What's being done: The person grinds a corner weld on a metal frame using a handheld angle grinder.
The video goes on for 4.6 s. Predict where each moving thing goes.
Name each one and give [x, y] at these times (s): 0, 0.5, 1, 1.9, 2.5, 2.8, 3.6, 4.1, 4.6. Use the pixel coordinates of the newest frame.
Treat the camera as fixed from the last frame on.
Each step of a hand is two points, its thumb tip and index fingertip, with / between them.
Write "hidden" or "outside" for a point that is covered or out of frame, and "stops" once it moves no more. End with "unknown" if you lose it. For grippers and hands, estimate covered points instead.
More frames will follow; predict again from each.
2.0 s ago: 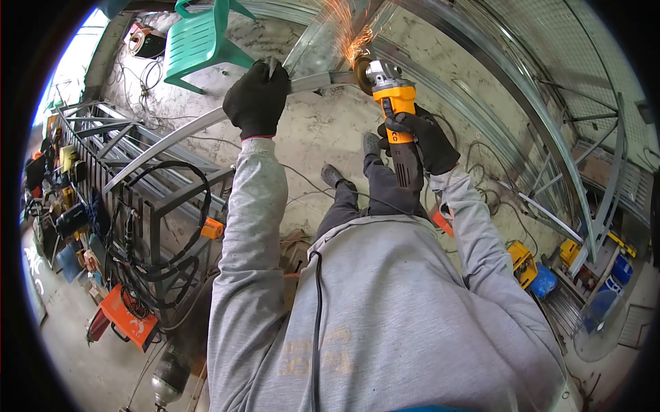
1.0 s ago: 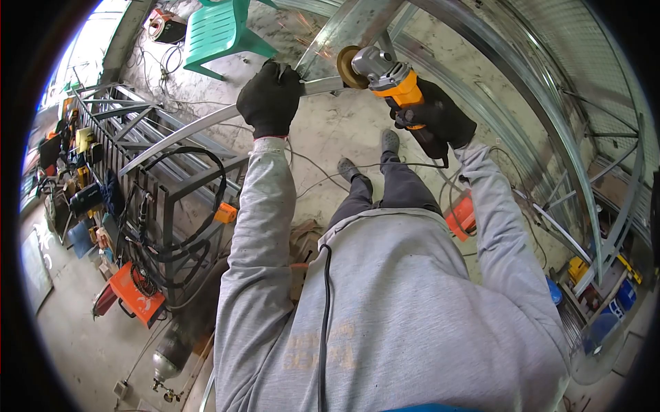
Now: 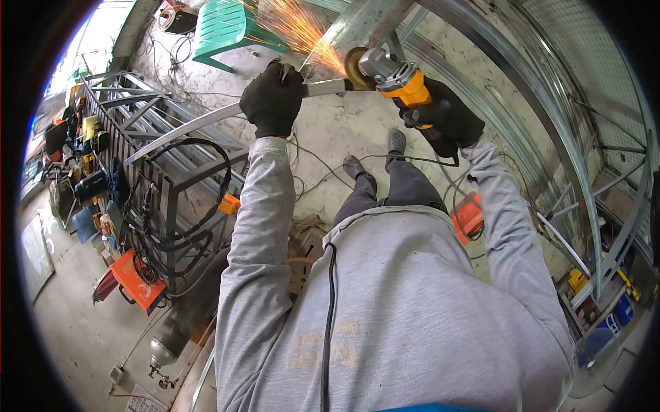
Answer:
orange and black angle grinder: [415, 98] [408, 96] [408, 90] [404, 146] [371, 156] [372, 156] [377, 153] [382, 158] [375, 153]
long silver metal tube: [232, 110] [230, 111] [218, 113] [229, 111] [227, 111] stops
left hand: [292, 69]/[285, 74] [292, 72]/[285, 73] [295, 75]/[284, 74] [264, 77]/[258, 85] stops
right hand: [413, 115]/[397, 94] [408, 113]/[392, 93] [408, 111]/[393, 88] [404, 152]/[397, 140] [366, 165]/[362, 148] [367, 166]/[361, 148] [371, 161]/[364, 148] [377, 167]/[370, 155] [368, 163]/[363, 147]

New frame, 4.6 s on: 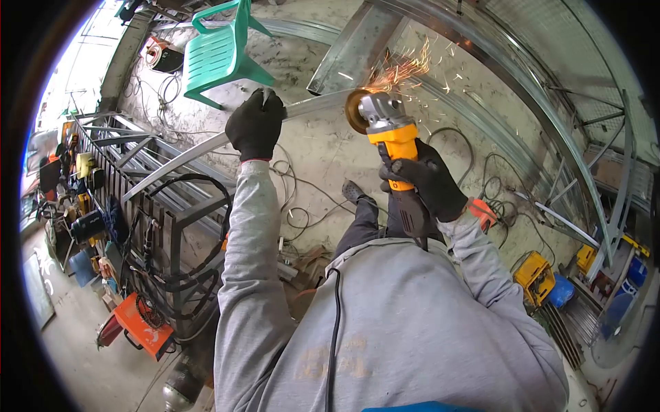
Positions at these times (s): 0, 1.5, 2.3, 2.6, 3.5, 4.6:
orange and black angle grinder: [398, 154] [402, 158] [401, 156] [421, 147] [410, 106] [411, 104]
right hand: [395, 164]/[384, 151] [400, 165]/[387, 153] [397, 166]/[385, 153] [417, 152]/[409, 144] [412, 116]/[396, 106] [411, 116]/[394, 103]

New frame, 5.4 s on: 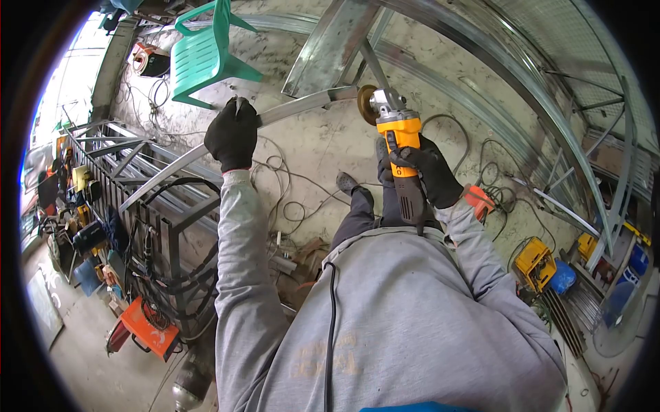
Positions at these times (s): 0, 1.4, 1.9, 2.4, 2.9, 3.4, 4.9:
orange and black angle grinder: [401, 147] [372, 154] [379, 156] [372, 161] [371, 156] [404, 137] [463, 162]
long silver metal tube: [222, 138] [214, 144] [214, 143] [214, 142] [213, 143] [215, 142] [199, 143]
left hand: [246, 102]/[242, 108] [248, 100]/[242, 100] [248, 100]/[244, 103] [247, 99]/[243, 105] [245, 101]/[244, 110] [245, 102]/[241, 108] [168, 150]/[173, 148]
right hand: [402, 152]/[391, 144] [368, 168]/[361, 152] [376, 167]/[367, 152] [370, 172]/[360, 155] [368, 168]/[359, 151] [403, 142]/[394, 130] [465, 164]/[454, 153]

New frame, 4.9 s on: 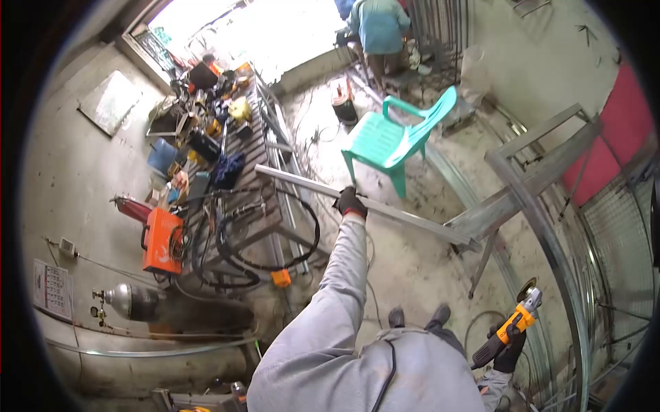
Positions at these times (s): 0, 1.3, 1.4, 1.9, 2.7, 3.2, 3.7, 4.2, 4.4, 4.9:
orange and black angle grinder: [513, 327] [507, 315] [505, 318] [492, 319] [492, 320] [484, 312] [480, 300] [477, 302] [480, 304] [475, 299]
long silver metal tube: [366, 203] [342, 157] [344, 163] [357, 182] [374, 195] [384, 211] [388, 215] [366, 206] [371, 210] [395, 217]
left hand: [346, 184]/[348, 187] [309, 167]/[323, 155] [311, 171]/[327, 160] [326, 180]/[340, 176] [363, 202]/[376, 184] [430, 232]/[434, 222] [438, 239]/[440, 226] [434, 238]/[440, 227] [433, 239]/[442, 228] [439, 243]/[439, 225]
right hand: [514, 326]/[510, 320] [509, 313]/[504, 309] [507, 313]/[501, 311] [497, 314]/[493, 312] [491, 319]/[490, 314] [484, 313]/[481, 304] [482, 302]/[478, 297] [484, 298]/[477, 294] [486, 303]/[474, 302] [476, 300]/[471, 293]

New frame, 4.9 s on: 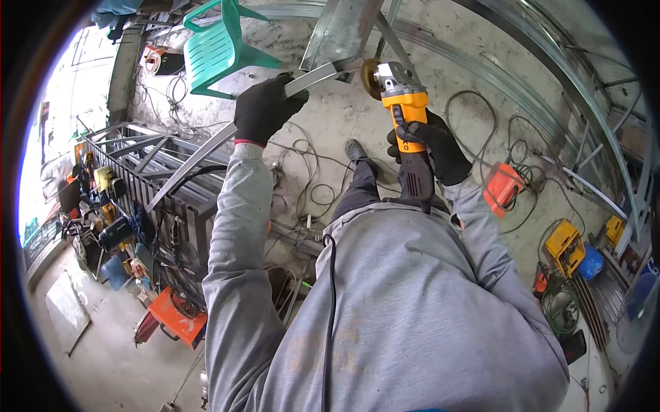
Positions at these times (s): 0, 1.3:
orange and black angle grinder: [408, 127] [391, 130]
right hand: [410, 128]/[398, 121] [386, 135]/[372, 123]

